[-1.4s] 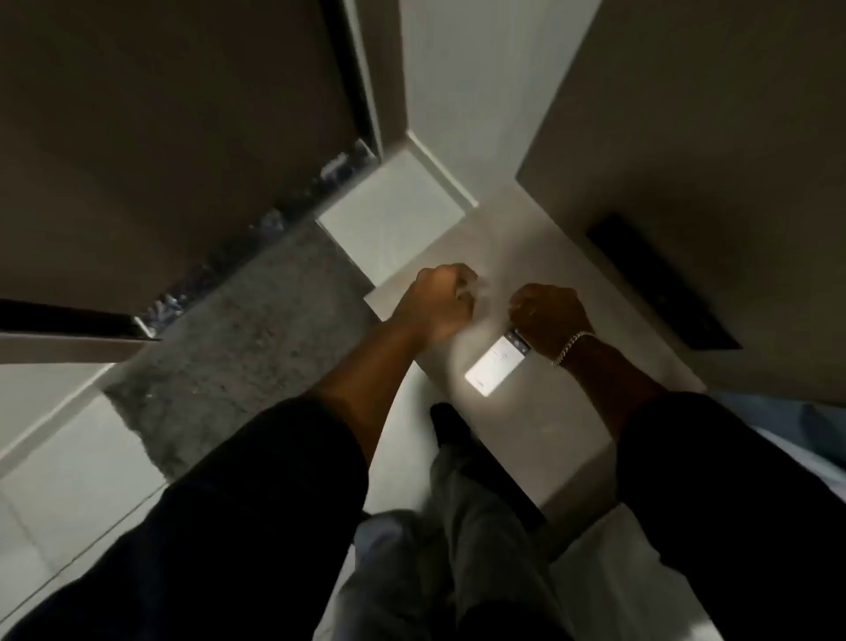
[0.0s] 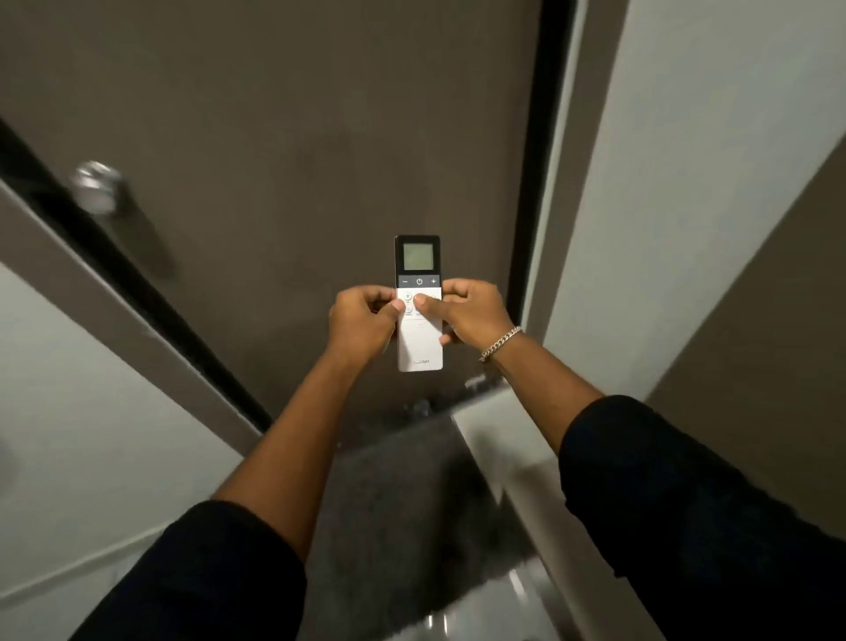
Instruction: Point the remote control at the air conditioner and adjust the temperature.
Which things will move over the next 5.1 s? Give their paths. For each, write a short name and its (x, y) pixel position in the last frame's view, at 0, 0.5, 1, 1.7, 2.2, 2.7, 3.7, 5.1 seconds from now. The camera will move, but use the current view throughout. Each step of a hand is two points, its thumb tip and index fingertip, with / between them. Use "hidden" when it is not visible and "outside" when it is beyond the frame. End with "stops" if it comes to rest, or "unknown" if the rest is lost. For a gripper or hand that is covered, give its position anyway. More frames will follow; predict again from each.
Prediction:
white air conditioner remote control: (419, 304) outside hidden hidden hidden hidden hidden hidden
left hand: (399, 301)/(402, 299) outside unknown
right hand: (417, 302)/(423, 298) outside unknown

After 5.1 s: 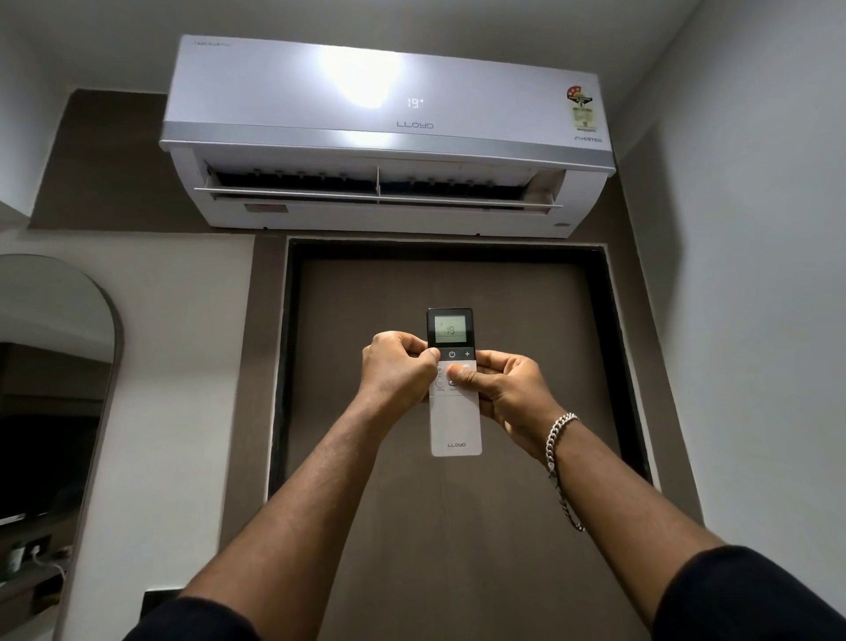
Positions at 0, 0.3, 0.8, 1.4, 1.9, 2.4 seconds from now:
white air conditioner remote control: (453, 382) (455, 387) (452, 391) (450, 388) (467, 401) (577, 564)
left hand: (436, 345)/(430, 353) (437, 353)/(431, 360) (435, 357)/(431, 364) (432, 354)/(429, 363) (451, 370)/(445, 373) (572, 543)/(569, 544)
right hand: (454, 371)/(456, 358) (454, 376)/(455, 362) (452, 382)/(455, 369) (451, 380)/(453, 366) (468, 394)/(469, 379) (589, 581)/(589, 567)

